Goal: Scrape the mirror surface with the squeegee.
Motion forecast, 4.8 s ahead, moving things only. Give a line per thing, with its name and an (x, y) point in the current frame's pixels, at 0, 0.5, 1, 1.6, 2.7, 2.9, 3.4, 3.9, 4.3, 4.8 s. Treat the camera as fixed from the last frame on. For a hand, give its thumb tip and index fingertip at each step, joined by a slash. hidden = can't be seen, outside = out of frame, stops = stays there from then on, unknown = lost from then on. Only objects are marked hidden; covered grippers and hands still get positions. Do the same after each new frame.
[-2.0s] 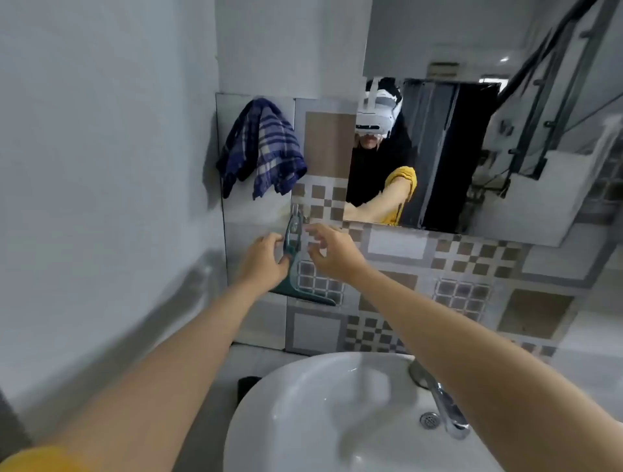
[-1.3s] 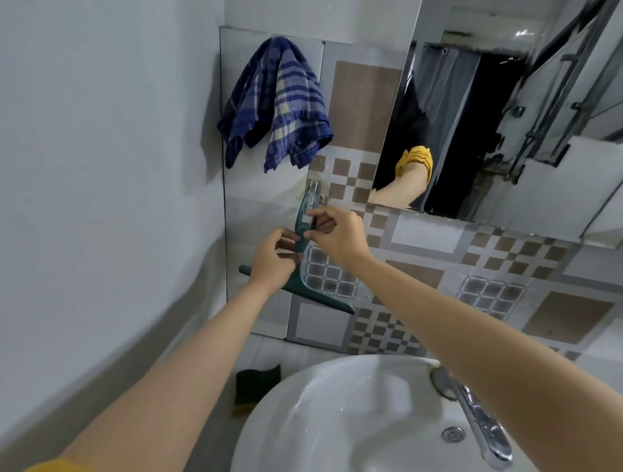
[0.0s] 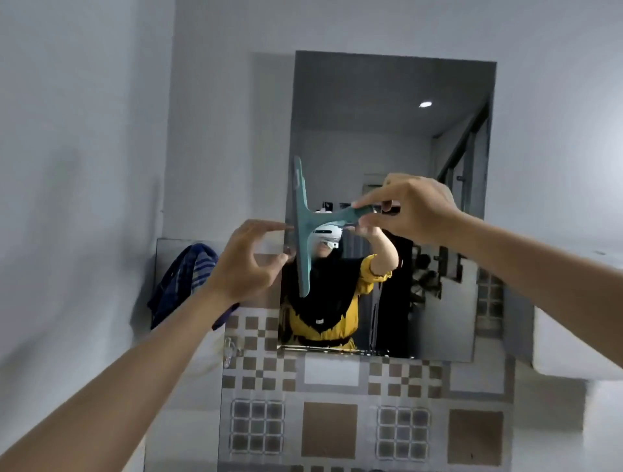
teal squeegee: (319, 220) (311, 99) (331, 99) (452, 98) (406, 160) (357, 160) (319, 168) (355, 164) (429, 172) (456, 198)
left hand: (288, 256)/(288, 230) (291, 234)/(283, 177) (290, 238)/(288, 184) (286, 238)/(287, 183) (287, 237)/(287, 183) (287, 237)/(286, 184) (286, 238)/(286, 195) (287, 265)/(286, 211) stops
right hand: (358, 219)/(351, 202) (343, 86)/(338, 74) (358, 92)/(358, 82) (482, 100)/(487, 96) (395, 164)/(404, 172) (346, 169)/(356, 173) (324, 191)/(335, 187) (377, 188)/(383, 175) (449, 197)/(456, 184) (461, 223)/(469, 222)

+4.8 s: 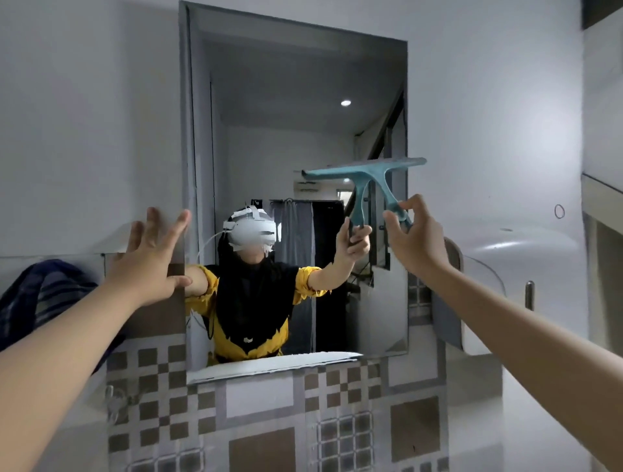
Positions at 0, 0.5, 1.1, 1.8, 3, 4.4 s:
teal squeegee: (381, 183) (344, 198) (199, 206) (252, 209) (357, 256) (259, 273)
left hand: (188, 279)/(184, 207) (189, 276)/(182, 207) (190, 323)/(170, 256) (191, 325)/(179, 265) (191, 322)/(180, 262) (194, 372)/(180, 312)
right hand: (388, 211)/(395, 209) (333, 212)/(343, 219) (179, 244)/(197, 242) (278, 241)/(286, 226) (353, 292)/(366, 293) (262, 328)/(272, 315)

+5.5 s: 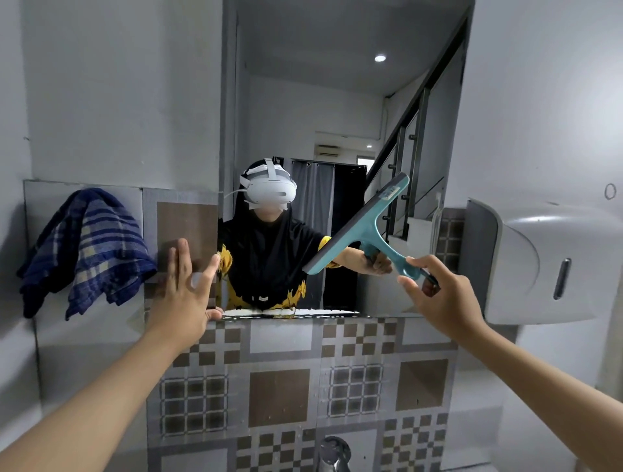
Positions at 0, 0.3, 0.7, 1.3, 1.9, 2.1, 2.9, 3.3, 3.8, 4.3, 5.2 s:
teal squeegee: (375, 239) (399, 248) (416, 263) (375, 274) (272, 251) (278, 254) (364, 281) (401, 306) (373, 321) (297, 319) (266, 363)
left hand: (221, 312)/(211, 251) (218, 313)/(210, 250) (218, 312)/(212, 251) (217, 309)/(212, 250) (216, 328)/(213, 264) (220, 321)/(214, 268) (219, 317)/(213, 272) (217, 317)/(213, 275) (217, 316)/(213, 276) (200, 323)/(210, 272) (186, 329)/(196, 274)
right hand: (402, 284)/(408, 265) (418, 290)/(427, 274) (429, 307)/(438, 295) (361, 288)/(369, 297) (250, 288)/(265, 290) (262, 304)/(277, 298) (379, 331)/(390, 312) (406, 356)/(417, 348) (359, 346)/(365, 352) (270, 348)/(281, 354) (250, 412)/(259, 415)

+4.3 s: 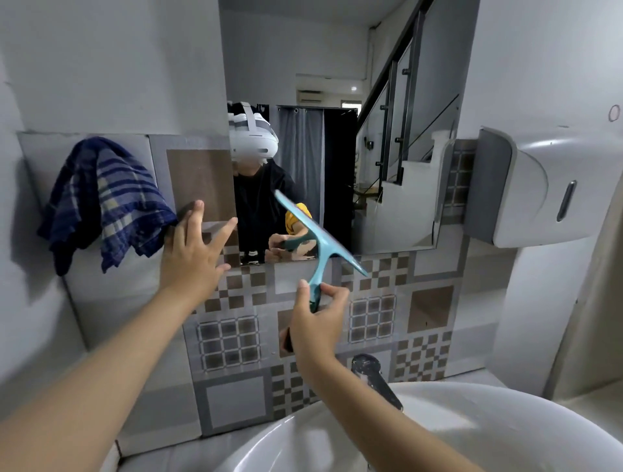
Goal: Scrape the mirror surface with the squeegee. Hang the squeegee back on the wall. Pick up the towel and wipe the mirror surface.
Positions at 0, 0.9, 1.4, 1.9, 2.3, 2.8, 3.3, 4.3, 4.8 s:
teal squeegee: (323, 256) (296, 299) (273, 319) (232, 384) (199, 384) (181, 354) (185, 356) (188, 336) (188, 336)
blue plaid towel: (105, 201) (105, 201) (105, 201) (105, 201) (105, 201) (105, 201) (105, 201) (122, 197) (209, 246)
left hand: (226, 270)/(229, 220) (213, 277)/(215, 224) (276, 304)/(284, 285) (260, 380)/(272, 364) (217, 367)/(228, 331) (187, 335)/(174, 304) (185, 342)/(175, 323) (35, 179)/(88, 162) (154, 191)/(167, 173)
right hand: (302, 283)/(313, 288) (288, 341)/(298, 341) (289, 364)/(302, 344) (310, 380)/(301, 337) (256, 303)/(263, 265) (180, 279)/(183, 253) (179, 282)/(183, 265) (84, 137)/(46, 103) (214, 190)/(197, 157)

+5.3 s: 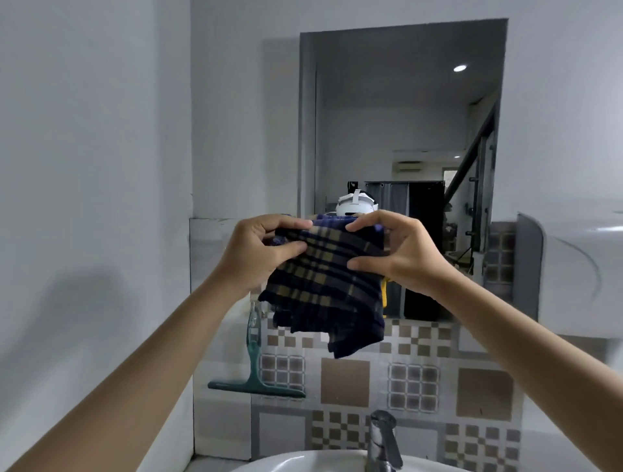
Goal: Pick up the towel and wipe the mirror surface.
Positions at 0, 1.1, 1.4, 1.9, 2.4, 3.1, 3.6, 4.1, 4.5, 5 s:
blue plaid towel: (326, 280) (500, 91) (475, 66) (458, 51) (343, 56) (363, 101) (486, 122) (475, 148) (406, 150) (326, 134)
left hand: (305, 245)/(313, 226) (366, 177)/(347, 153) (335, 192)/(310, 130) (322, 203)/(302, 133) (320, 203)/(303, 134) (316, 201)/(302, 142) (313, 201)/(304, 141) (315, 200)/(303, 142) (318, 200)/(300, 142) (306, 235)/(298, 182)
right hand: (349, 266)/(347, 233) (483, 87)/(510, 40) (461, 64)/(496, 7) (415, 58)/(465, 14) (310, 73)/(336, 22) (339, 125)/(349, 75) (452, 132)/(489, 89) (438, 150)/(485, 119) (371, 160)/(407, 124) (299, 155)/(315, 109)

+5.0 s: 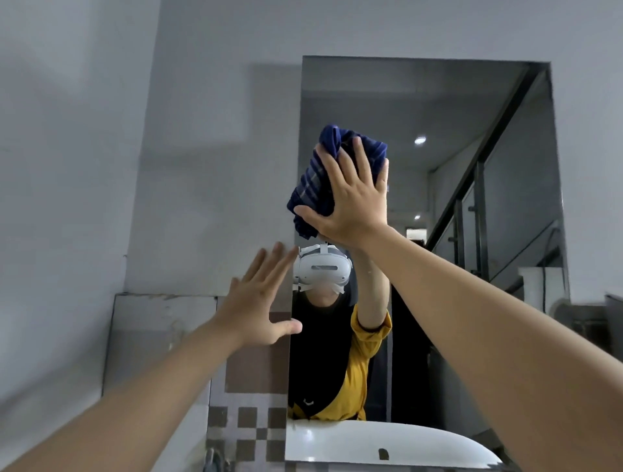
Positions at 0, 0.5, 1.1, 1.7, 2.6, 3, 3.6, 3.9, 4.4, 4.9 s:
blue plaid towel: (337, 178) (363, 230) (499, 259) (479, 292) (343, 288) (427, 319) (532, 342) (493, 366) (386, 340) (350, 368)
left hand: (305, 324)/(296, 244) (302, 330)/(294, 245) (296, 327)/(293, 249) (304, 353)/(297, 282) (298, 404)/(286, 319) (303, 412)/(286, 320) (302, 414)/(289, 320) (301, 413)/(289, 319) (297, 428)/(284, 347) (295, 438)/(284, 354)
right hand: (297, 205)/(322, 144) (340, 268)/(336, 204) (462, 287)/(476, 227) (425, 301)/(475, 262) (312, 326)/(317, 266) (402, 360)/(396, 298) (489, 360)/(526, 311) (446, 379)/(490, 336) (339, 357)/(378, 307) (317, 403)/(328, 344)

